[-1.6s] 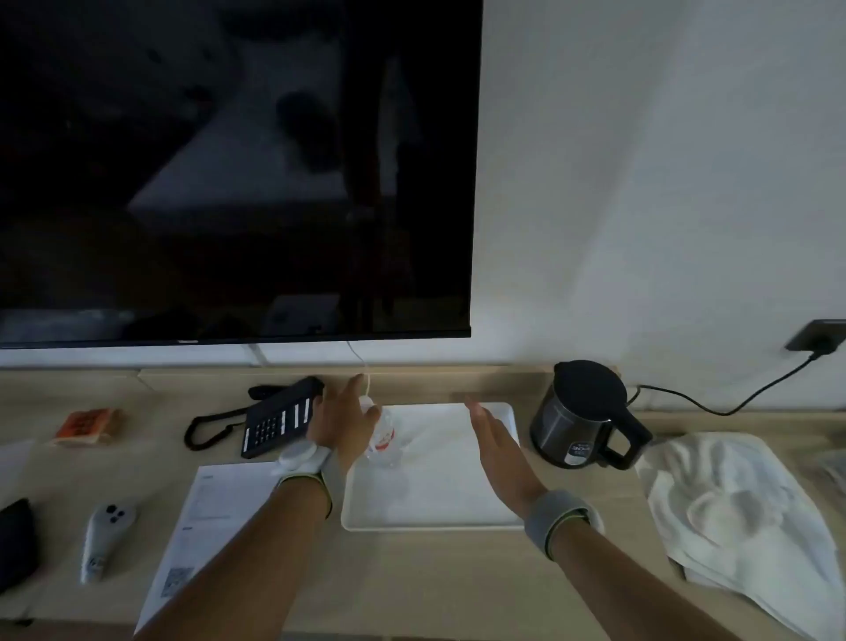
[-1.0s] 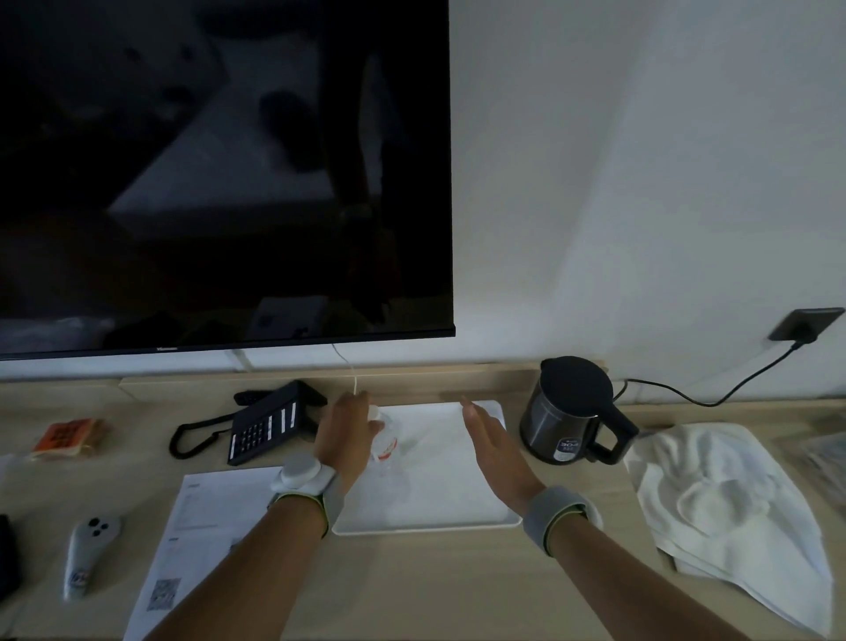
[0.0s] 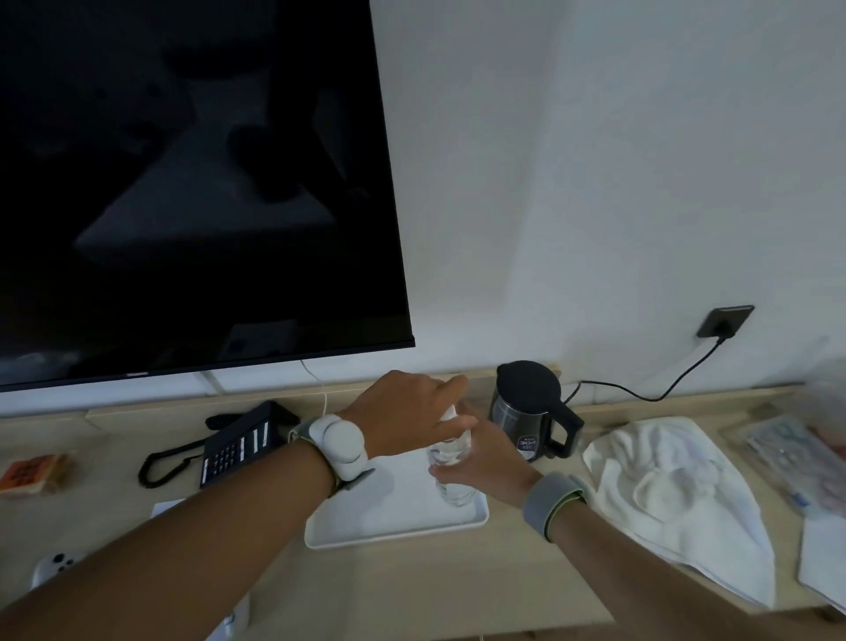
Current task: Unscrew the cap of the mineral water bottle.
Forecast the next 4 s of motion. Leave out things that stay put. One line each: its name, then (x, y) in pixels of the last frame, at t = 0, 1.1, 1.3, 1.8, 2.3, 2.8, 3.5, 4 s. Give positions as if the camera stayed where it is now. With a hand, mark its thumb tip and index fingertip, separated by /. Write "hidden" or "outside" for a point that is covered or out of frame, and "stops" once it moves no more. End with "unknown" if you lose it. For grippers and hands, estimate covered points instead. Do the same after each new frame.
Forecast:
clear plastic water bottle: (452, 463) (474, 473) (473, 467) (484, 459) (472, 470) (489, 450) (466, 448) (430, 449)
white bottle cap: (447, 414) (472, 422) (472, 412) (480, 405) (487, 398) (494, 392) (418, 416) (396, 458)
left hand: (473, 412)/(449, 398) (498, 423)/(471, 401) (491, 405)/(446, 395) (464, 397)/(472, 392) (502, 395)/(451, 417) (499, 391)/(479, 377) (423, 416)/(422, 410) (401, 460)/(398, 451)
right hand: (429, 471)/(432, 415) (457, 478)/(452, 427) (456, 473)/(451, 419) (460, 460)/(473, 421) (437, 452)/(462, 418) (457, 444)/(478, 415) (441, 461)/(462, 422) (407, 472)/(426, 433)

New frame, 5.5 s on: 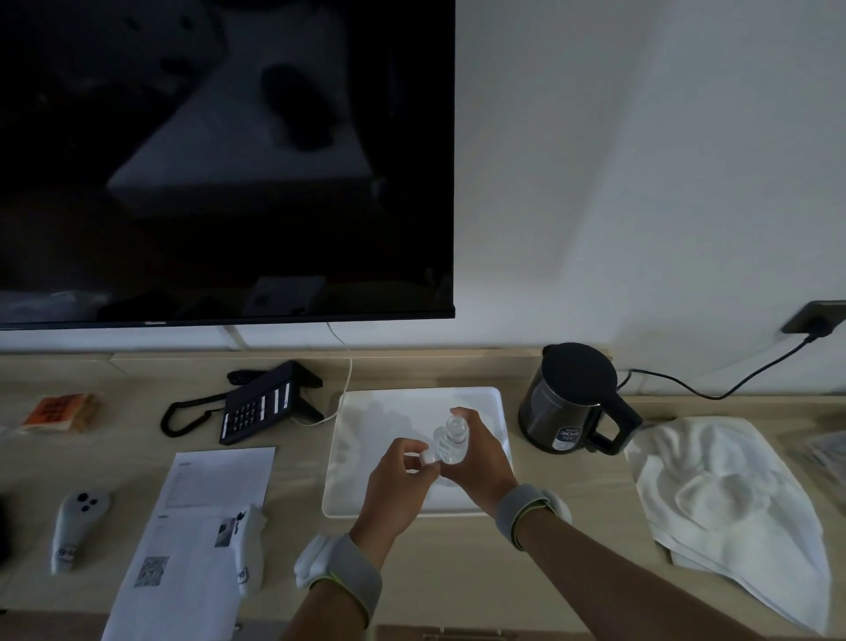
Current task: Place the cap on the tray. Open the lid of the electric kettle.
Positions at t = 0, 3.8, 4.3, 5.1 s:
white bottle cap: (428, 456) (683, 478) hidden hidden
left hand: (436, 453)/(424, 444) (732, 511)/(685, 471) (537, 519)/(539, 510) (542, 589)/(529, 537)
right hand: (428, 465)/(448, 418) (629, 452)/(621, 432) (660, 419)/(671, 394) (624, 400)/(623, 398)

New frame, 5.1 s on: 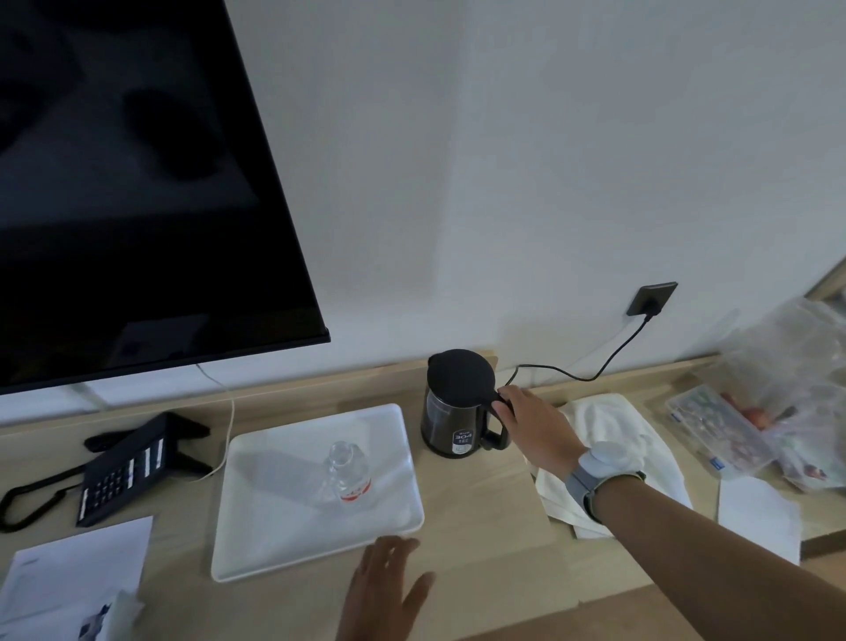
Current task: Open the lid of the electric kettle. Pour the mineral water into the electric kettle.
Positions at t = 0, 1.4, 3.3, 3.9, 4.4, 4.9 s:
black electric kettle lid: (461, 375) (469, 374) (501, 350) (484, 364) stops
left hand: (442, 601)/(427, 551) (476, 409)/(467, 349) (526, 375)/(518, 348) (444, 358)/(437, 333) (303, 489)/(275, 439) (372, 517)/(319, 454)
right hand: (496, 398)/(498, 396) (504, 406)/(513, 423) (522, 392)/(515, 395) (517, 398)/(503, 375) (502, 406)/(494, 368) (510, 393)/(497, 370)

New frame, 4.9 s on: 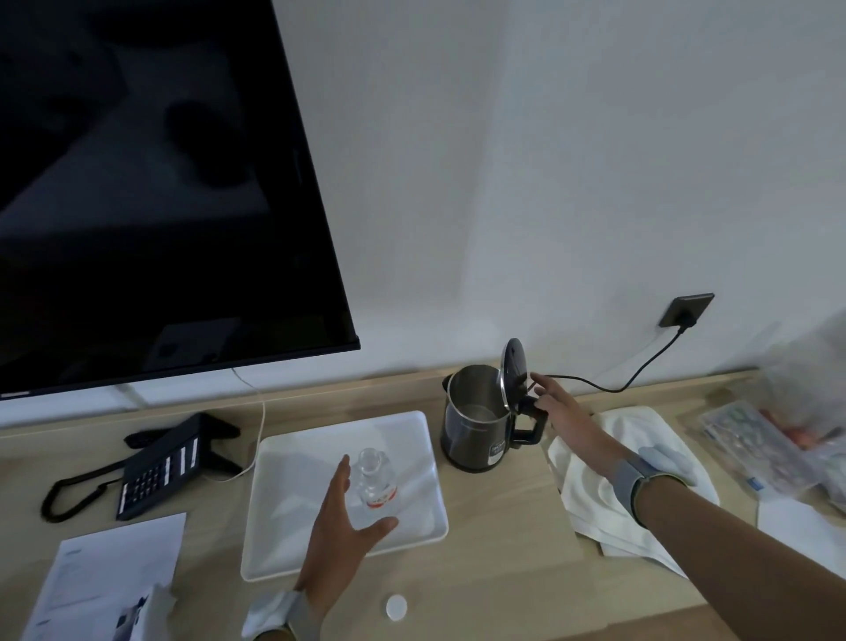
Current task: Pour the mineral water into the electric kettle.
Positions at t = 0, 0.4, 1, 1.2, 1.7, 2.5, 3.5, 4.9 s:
clear plastic water bottle: (374, 480) (373, 478) (389, 454) (405, 427) (437, 405) (435, 418) (414, 435) (408, 443)
left hand: (400, 523)/(348, 458) (399, 504)/(364, 454) (412, 474)/(385, 433) (427, 443)/(402, 408) (455, 410)/(438, 378) (462, 414)/(439, 388) (451, 422)/(427, 395) (453, 429)/(425, 392)
right hand: (539, 403)/(526, 379) (549, 386)/(535, 379) (542, 381)/(527, 373) (541, 376)/(525, 369) (538, 387)/(528, 373) (527, 422)/(525, 408) (544, 397)/(527, 391) (558, 394)/(535, 394)

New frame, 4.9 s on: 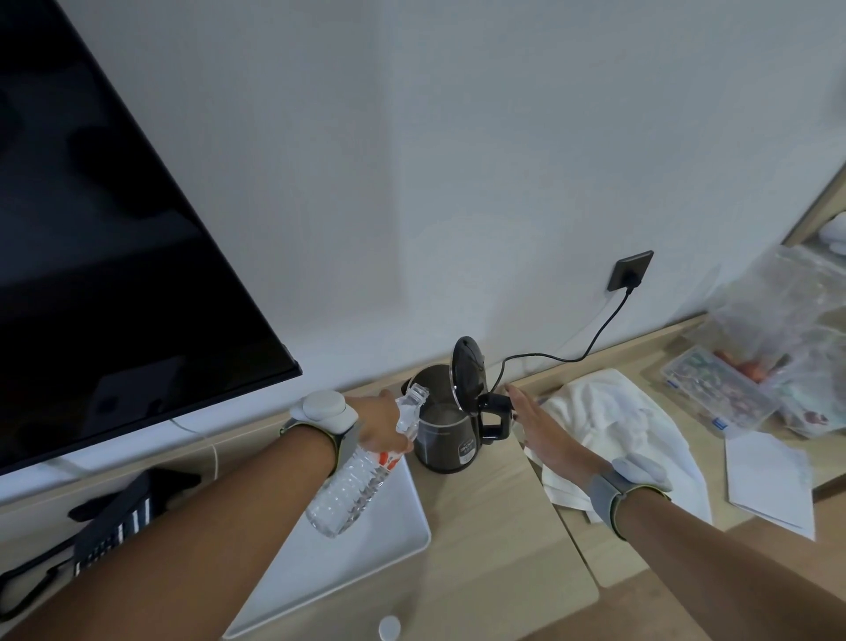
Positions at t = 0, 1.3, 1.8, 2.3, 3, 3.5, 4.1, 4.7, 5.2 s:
clear plastic water bottle: (368, 465) (364, 464) (361, 462) (363, 461) (373, 472) (382, 483) stops
left hand: (413, 439)/(381, 405) (412, 436)/(383, 413) (409, 436)/(376, 427) (409, 434)/(376, 431) (416, 434)/(387, 393) (428, 435)/(394, 422) stops
right hand: (511, 385)/(490, 388) (512, 392)/(494, 390) (514, 389)/(506, 381) (510, 387)/(501, 379) (527, 418)/(509, 378) (517, 413)/(501, 386) (518, 405)/(501, 388) (518, 410)/(501, 389) (506, 420)/(498, 388)

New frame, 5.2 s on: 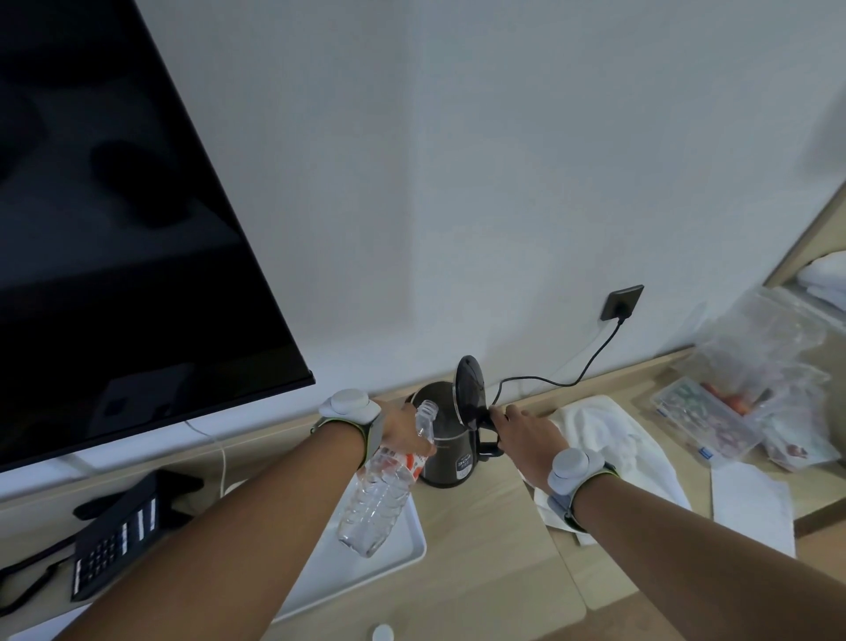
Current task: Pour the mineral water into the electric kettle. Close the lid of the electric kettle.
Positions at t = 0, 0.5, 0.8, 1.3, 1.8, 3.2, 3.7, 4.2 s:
clear plastic water bottle: (386, 482) (388, 479) (391, 476) (400, 468) (369, 433) (308, 525) (310, 523) (315, 514)
black electric kettle lid: (468, 390) (468, 390) (468, 390) (468, 390) (468, 390) (438, 396) (434, 404) (439, 411)
left hand: (433, 447)/(404, 430) (436, 441)/(417, 411) (436, 441)/(413, 406) (436, 431)/(413, 400) (386, 433)/(354, 396) (336, 531)/(296, 501) (335, 530)/(300, 500) (341, 522)/(301, 491)
right hand: (503, 436)/(496, 406) (497, 442)/(494, 405) (495, 444)/(495, 406) (489, 447)/(494, 404) (480, 439)/(492, 396) (443, 416)/(450, 384) (434, 426)/(441, 395) (441, 440)/(450, 407)

